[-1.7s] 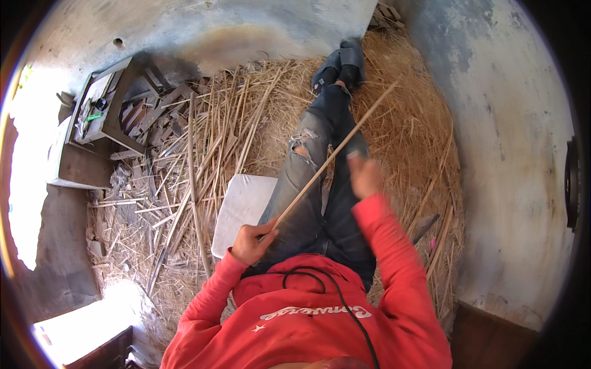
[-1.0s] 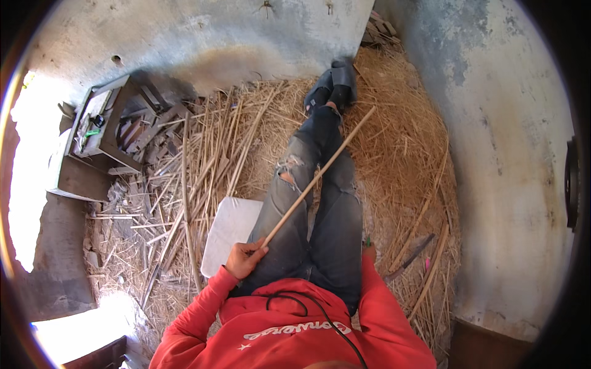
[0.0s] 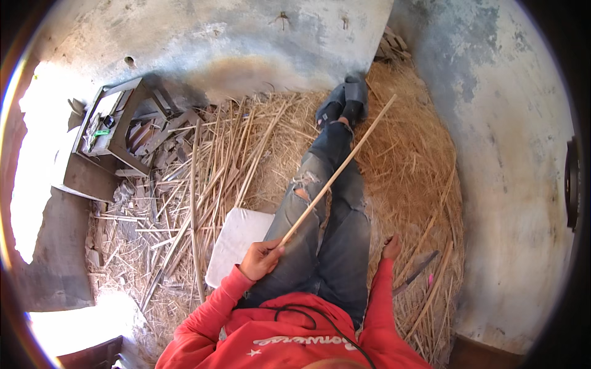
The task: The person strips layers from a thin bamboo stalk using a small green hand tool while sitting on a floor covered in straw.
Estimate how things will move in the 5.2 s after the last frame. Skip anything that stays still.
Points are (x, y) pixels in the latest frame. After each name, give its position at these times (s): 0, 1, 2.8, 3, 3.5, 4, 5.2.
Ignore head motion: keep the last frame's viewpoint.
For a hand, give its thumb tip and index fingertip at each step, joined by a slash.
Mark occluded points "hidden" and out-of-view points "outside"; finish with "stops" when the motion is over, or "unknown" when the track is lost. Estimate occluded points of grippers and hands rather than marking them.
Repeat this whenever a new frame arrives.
thin bamboo stalk: (336, 174) (327, 153) (333, 138) (363, 187) (347, 124) (365, 169) (356, 137)
small green knife: (388, 241) (320, 191) (325, 187) (324, 194) (323, 211) hidden (320, 215)
left hand: (282, 250)/(287, 240) (294, 233)/(296, 215) (292, 227)/(304, 214) (289, 269)/(304, 260) (300, 218)/(311, 208) (280, 266)/(295, 258) (304, 227)/(306, 210)
right hand: (393, 229)/(386, 237) (316, 192)/(335, 197) (319, 185)/(339, 191) (419, 135)/(418, 160) (317, 216)/(331, 218) (420, 147)/(418, 170) (314, 219)/(332, 221)

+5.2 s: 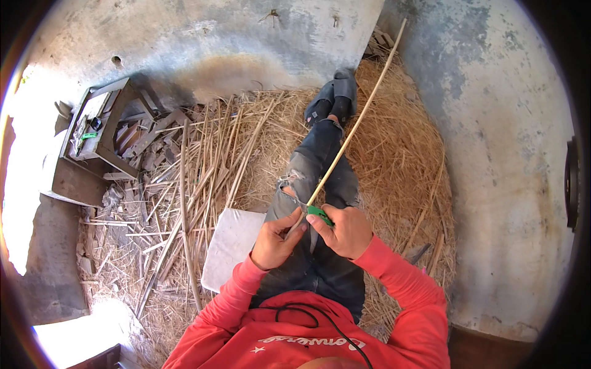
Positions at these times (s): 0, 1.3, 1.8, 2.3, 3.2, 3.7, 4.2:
thin bamboo stalk: (351, 135) (354, 137) (344, 131) (351, 143) (356, 198) (359, 151) (323, 143)
small green knife: (318, 213) (323, 218) (345, 202) (345, 189) (357, 175) (365, 166) (325, 175)
left hand: (301, 225)/(303, 208) (302, 232)/(302, 212) (300, 232)/(298, 215) (307, 238)/(310, 214) (280, 276)/(286, 258) (312, 249)/(314, 229) (293, 222)/(303, 206)
right hand: (312, 217)/(329, 219) (322, 219)/(335, 220) (338, 208)/(346, 211) (339, 198)/(347, 202) (412, 140)/(407, 162) (349, 166)/(347, 173) (310, 178)/(310, 180)

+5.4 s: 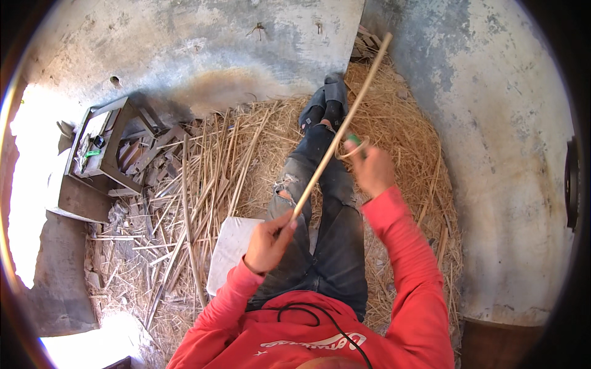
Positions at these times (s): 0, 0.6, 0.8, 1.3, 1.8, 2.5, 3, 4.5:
thin bamboo stalk: (338, 138) (342, 130) (346, 160) (345, 169) (356, 132) (325, 137) (318, 139) (330, 153)
small green knife: (355, 142) (318, 195) (369, 150) (370, 149) (370, 149) (316, 181) (320, 193) (311, 230)
left hand: (294, 224)/(298, 212) (294, 228)/(298, 215) (287, 252)/(291, 239) (264, 271)/(273, 261) (293, 242)/(300, 227) (293, 228)/(290, 213) (285, 232)/(280, 219) (288, 246)/(285, 234)
right hand: (348, 143)/(359, 156) (311, 201)/(328, 202) (360, 151)/(367, 158) (429, 136)/(422, 158) (354, 151)/(350, 156) (309, 188)/(327, 191) (313, 202)/(329, 206) (306, 237)/(324, 234)

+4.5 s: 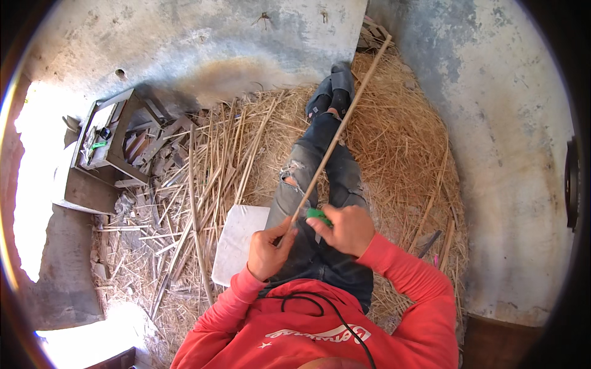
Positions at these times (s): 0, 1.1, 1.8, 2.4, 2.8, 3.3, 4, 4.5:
thin bamboo stalk: (336, 137) (348, 127) (338, 125) (336, 119) (349, 148) (339, 126) (336, 138) (346, 162)
small green knife: (317, 215) (332, 177) (315, 192) (327, 186) (358, 136) (309, 210) (311, 207) (314, 201)
left hand: (293, 232)/(290, 220) (309, 224)/(311, 209) (302, 206)/(300, 195) (297, 212)/(300, 198) (298, 229)/(298, 214) (294, 224)/(292, 210) (293, 229)/(293, 216) (283, 247)/(288, 234)
right hand: (311, 222)/(330, 220) (317, 182)/(319, 185) (306, 199)/(328, 201) (317, 193)/(338, 196) (349, 141)/(362, 151) (304, 214)/(329, 214) (305, 218)/(329, 215) (399, 112)/(405, 139)

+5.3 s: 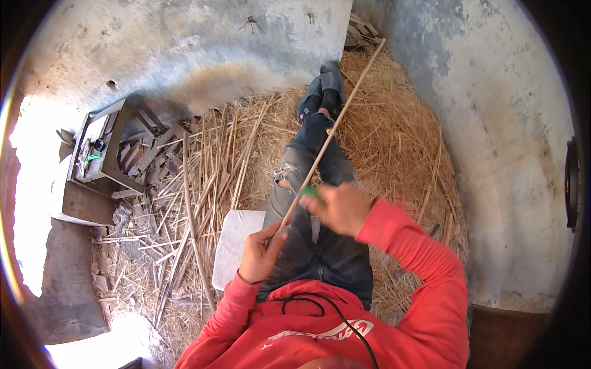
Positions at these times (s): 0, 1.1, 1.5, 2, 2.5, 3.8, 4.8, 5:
thin bamboo stalk: (329, 140) (311, 108) (358, 129) (307, 103) (318, 109) (326, 106) (328, 107) (314, 104)
small green knife: (310, 193) (293, 208) (294, 204) (296, 200) (313, 178) (307, 182) (307, 194) (314, 184)
left hand: (285, 236)/(289, 223) (278, 207)/(287, 201) (277, 250)/(287, 237) (273, 202)/(290, 195) (273, 212)/(294, 207) (276, 208)/(299, 203) (274, 206)/(295, 196) (271, 203)/(290, 191)
right hand: (305, 204)/(326, 200) (287, 219)/(307, 212) (363, 113)/(371, 134) (291, 204)/(314, 204) (305, 188)/(327, 188) (304, 186)/(315, 197) (305, 185)/(318, 208) (300, 192)/(311, 190)

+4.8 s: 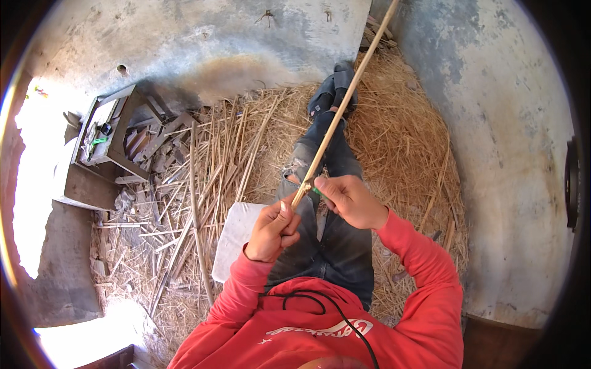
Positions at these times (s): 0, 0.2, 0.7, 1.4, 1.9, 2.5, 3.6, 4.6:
thin bamboo stalk: (344, 105) (330, 101) (340, 106) (250, 115) (229, 200) (293, 192) (292, 201) (295, 188)
small green knife: (318, 190) (326, 181) (322, 187) (314, 193) (346, 194) (314, 181) (343, 167) (301, 193)
left hand: (284, 200)/(305, 191) (281, 197)/(300, 187) (289, 197)/(300, 184) (278, 187)/(287, 167) (277, 209)/(274, 196) (293, 201)/(297, 194) (291, 208)/(299, 207) (291, 200)/(291, 199)
right hand: (317, 181)/(327, 205) (312, 188)/(322, 186) (305, 190)/(311, 186) (296, 205)/(303, 193) (340, 188)/(343, 184) (306, 185)/(325, 187) (325, 165)/(332, 164) (293, 199)/(316, 199)

